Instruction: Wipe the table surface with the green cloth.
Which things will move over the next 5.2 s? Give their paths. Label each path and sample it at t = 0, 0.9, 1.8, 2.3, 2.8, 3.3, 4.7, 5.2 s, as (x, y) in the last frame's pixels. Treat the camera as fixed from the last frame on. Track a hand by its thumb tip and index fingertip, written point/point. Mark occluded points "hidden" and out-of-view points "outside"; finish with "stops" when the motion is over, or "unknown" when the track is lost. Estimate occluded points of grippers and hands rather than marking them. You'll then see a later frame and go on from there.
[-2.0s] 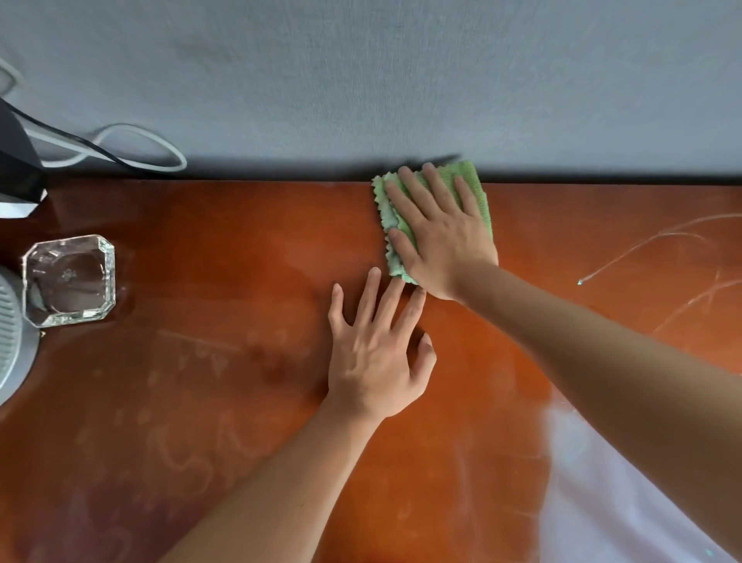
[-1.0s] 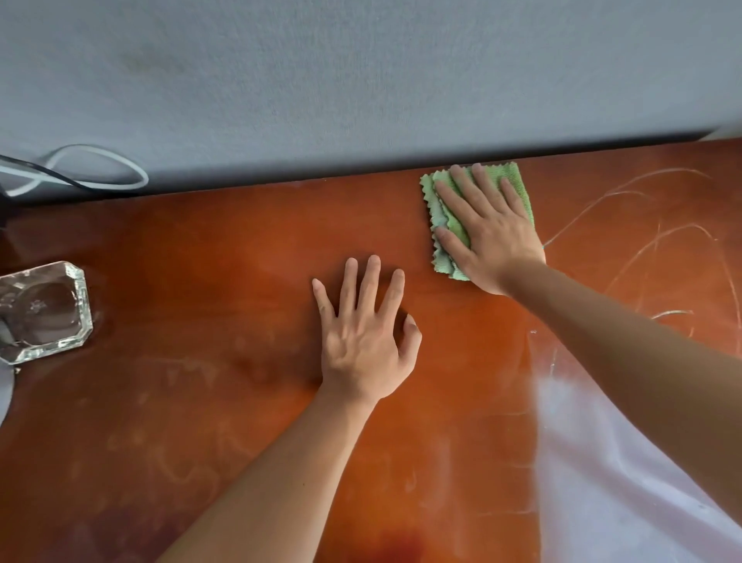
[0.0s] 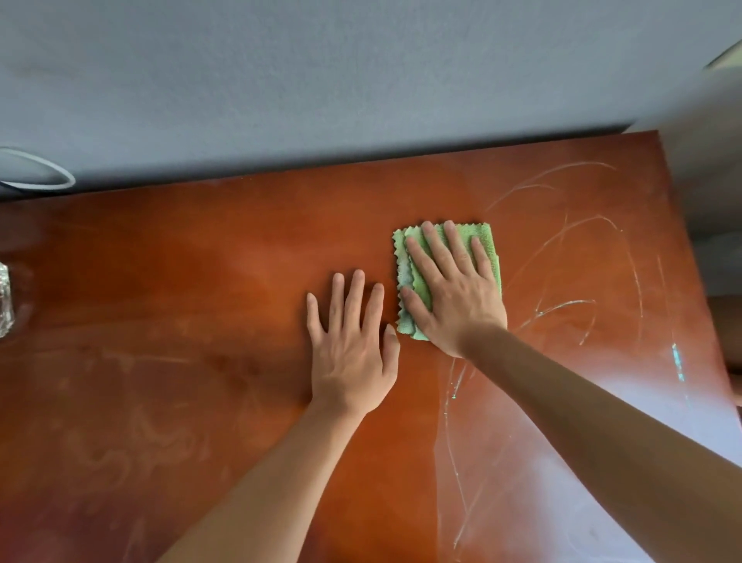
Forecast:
green cloth: (448, 280) (434, 229) (458, 405) (453, 368) (460, 410) (463, 470) (466, 552) outside
left hand: (386, 325)/(373, 286) (384, 324)/(369, 286) (400, 462)/(396, 412) (397, 470)/(392, 417) (400, 472)/(393, 418) (401, 467)/(393, 414) (401, 464)/(391, 412) (441, 484)/(460, 447)
right hand: (405, 284)/(415, 235) (395, 233)/(404, 189) (414, 403)/(431, 349) (409, 371)/(423, 315) (419, 410)/(435, 354) (420, 466)/(437, 409) (420, 544)/(442, 483) outside/(435, 511)

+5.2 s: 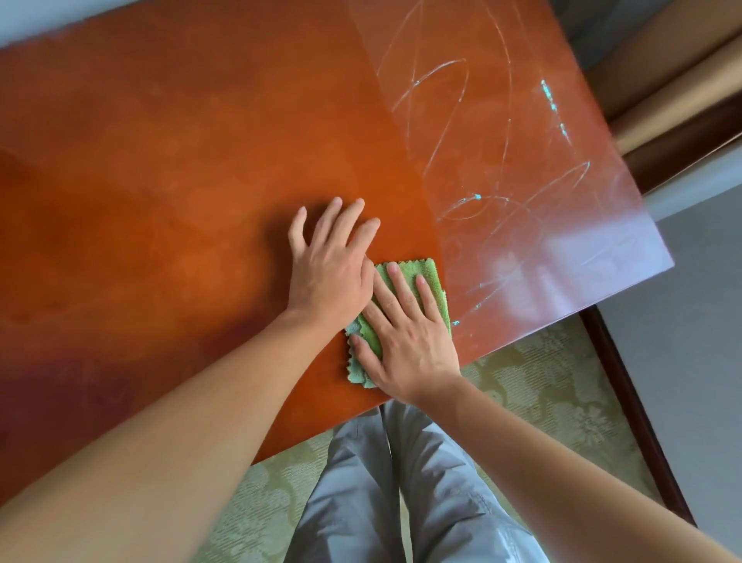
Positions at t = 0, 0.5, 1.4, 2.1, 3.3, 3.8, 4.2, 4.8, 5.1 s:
green cloth: (398, 322) (475, 300) (449, 311) (455, 228) (467, 206) (443, 137) (448, 161) (432, 104) (417, 73)
left hand: (359, 251)/(369, 218) (383, 256)/(380, 220) (387, 259)/(382, 224) (386, 260)/(381, 222) (390, 226)/(385, 182) (391, 191)/(375, 157) (391, 190)/(373, 156) (374, 134)/(357, 103) (368, 98)/(349, 70)
right hand: (357, 331)/(362, 278) (436, 305)/(442, 255) (411, 319)/(415, 267) (417, 235)/(422, 187) (429, 219)/(428, 171) (404, 152)/(404, 104) (408, 173)/(412, 124) (390, 117)/(394, 73) (376, 84)/(379, 40)

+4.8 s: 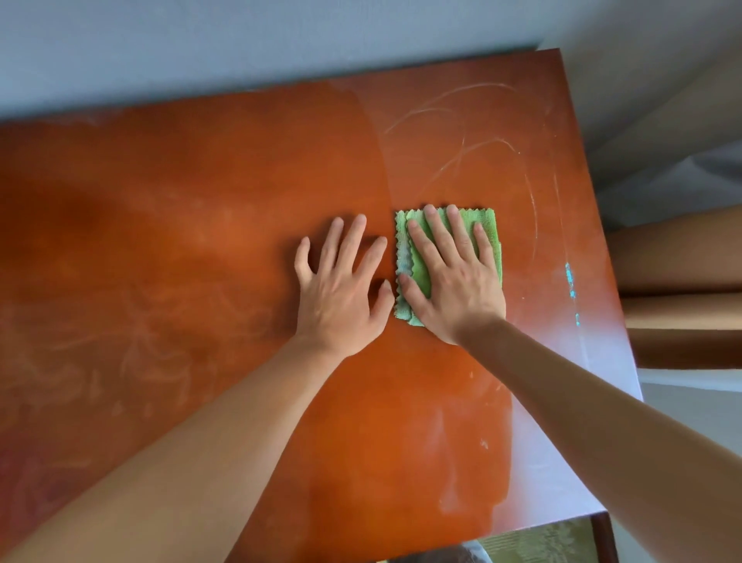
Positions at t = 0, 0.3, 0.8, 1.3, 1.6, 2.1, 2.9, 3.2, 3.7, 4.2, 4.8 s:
green cloth: (449, 266) (442, 229) (442, 218) (438, 231) (421, 179) (414, 153) (375, 115) (361, 114) (472, 119) (486, 177) (499, 105)
left hand: (383, 280)/(375, 240) (385, 243)/(375, 205) (385, 246)/(375, 207) (379, 240)/(371, 207) (377, 241)/(365, 207) (381, 243)/(367, 208) (382, 243)/(368, 208) (382, 244)/(368, 209) (384, 241)/(368, 207) (421, 213)/(419, 182) (449, 208)/(430, 179)
right hand: (403, 271)/(419, 219) (397, 232)/(412, 183) (397, 224)/(410, 172) (396, 237)/(405, 187) (379, 187)/(385, 139) (371, 162)/(379, 113) (331, 123)/(341, 77) (318, 122)/(326, 76) (431, 114)/(446, 74) (442, 177)/(458, 132) (457, 105)/(473, 61)

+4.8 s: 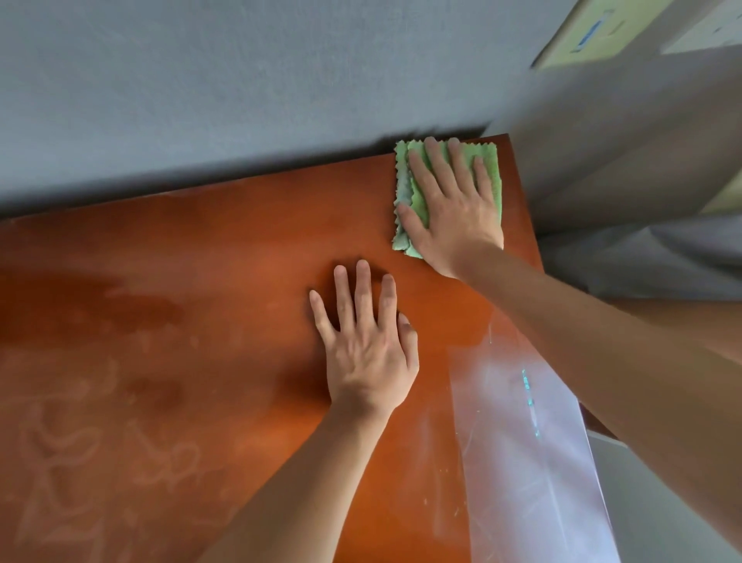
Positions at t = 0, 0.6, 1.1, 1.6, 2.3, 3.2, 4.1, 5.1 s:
green cloth: (448, 199) (482, 192) (492, 266) (478, 338) (486, 177) (484, 374) (523, 365) (528, 347)
left hand: (398, 314)/(378, 277) (395, 316)/(376, 276) (395, 317)/(377, 278) (397, 315)/(377, 277) (397, 315)/(375, 277) (404, 319)/(381, 279) (435, 397)/(426, 347) (426, 408)/(418, 359)
right hand: (402, 201)/(419, 150) (443, 198)/(445, 149) (449, 266)/(462, 216) (434, 341)/(445, 287) (452, 173)/(472, 126) (441, 379)/(457, 321) (481, 364)/(499, 310) (486, 345)/(503, 293)

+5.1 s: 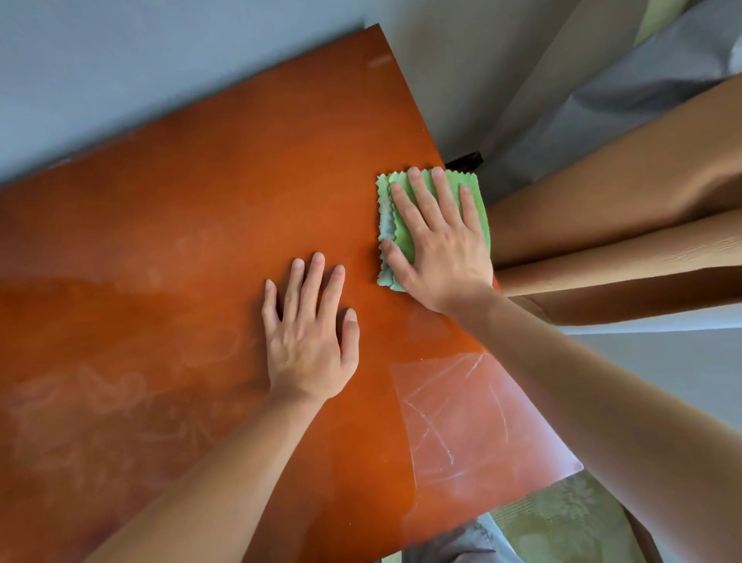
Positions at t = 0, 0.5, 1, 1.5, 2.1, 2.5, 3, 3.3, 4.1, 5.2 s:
green cloth: (432, 230) (424, 329) (423, 411) (424, 412) (478, 406) (476, 321) (515, 399) (528, 432) (396, 502) outside
left hand: (343, 308)/(331, 265) (349, 307)/(333, 265) (351, 315)/(333, 267) (351, 316)/(333, 267) (396, 385)/(395, 339) (398, 387)/(395, 341) (400, 387)/(394, 340) (400, 385)/(392, 339) (369, 405)/(368, 362) outside/(33, 532)
right hand: (386, 234)/(401, 184) (377, 330)/(397, 276) (380, 410)/(397, 354) (380, 410)/(399, 353) (433, 401)/(451, 345) (437, 320)/(458, 267) (479, 394)/(496, 343) (485, 426)/(504, 374) (354, 510)/(363, 446) outside

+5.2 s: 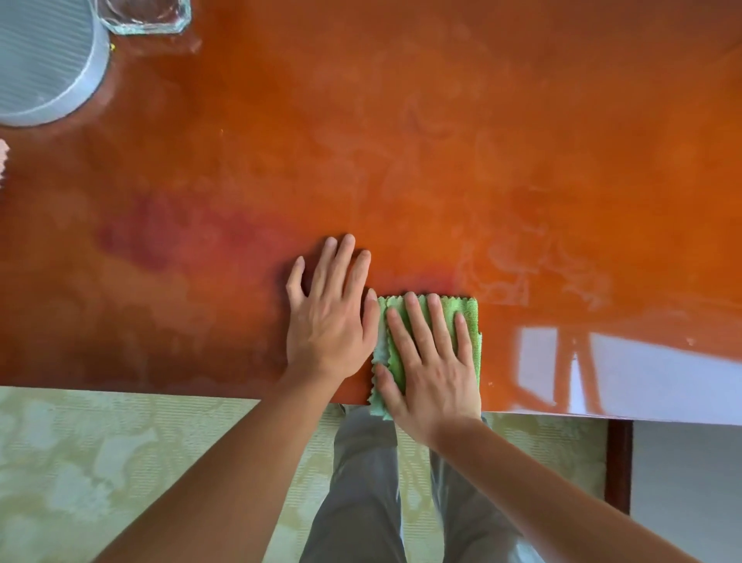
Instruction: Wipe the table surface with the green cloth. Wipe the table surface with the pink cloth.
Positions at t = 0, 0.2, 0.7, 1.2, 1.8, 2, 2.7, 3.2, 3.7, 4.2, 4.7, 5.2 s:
green cloth: (427, 356) (429, 341) (409, 196) (273, 173) (316, 203) (336, 249) (82, 328) outside outside outside outside outside
pink cloth: (2, 158) (2, 158) (2, 158) (2, 158) (2, 158) (2, 158) (2, 158) (2, 158) outside (25, 174) (40, 176) (67, 180)
left hand: (367, 286)/(357, 249) (365, 288)/(358, 249) (367, 291)/(358, 255) (368, 297)/(360, 267) (305, 311)/(304, 273) (246, 316)/(245, 276) outside outside outside outside outside outside
right hand: (382, 359)/(395, 305) (386, 341)/(400, 288) (362, 198)/(380, 149) (223, 190)/(223, 136) (276, 224)/(271, 174) (293, 263)/(299, 212) (23, 344)/(52, 283) outside outside outside outside (0, 190)/(8, 142)

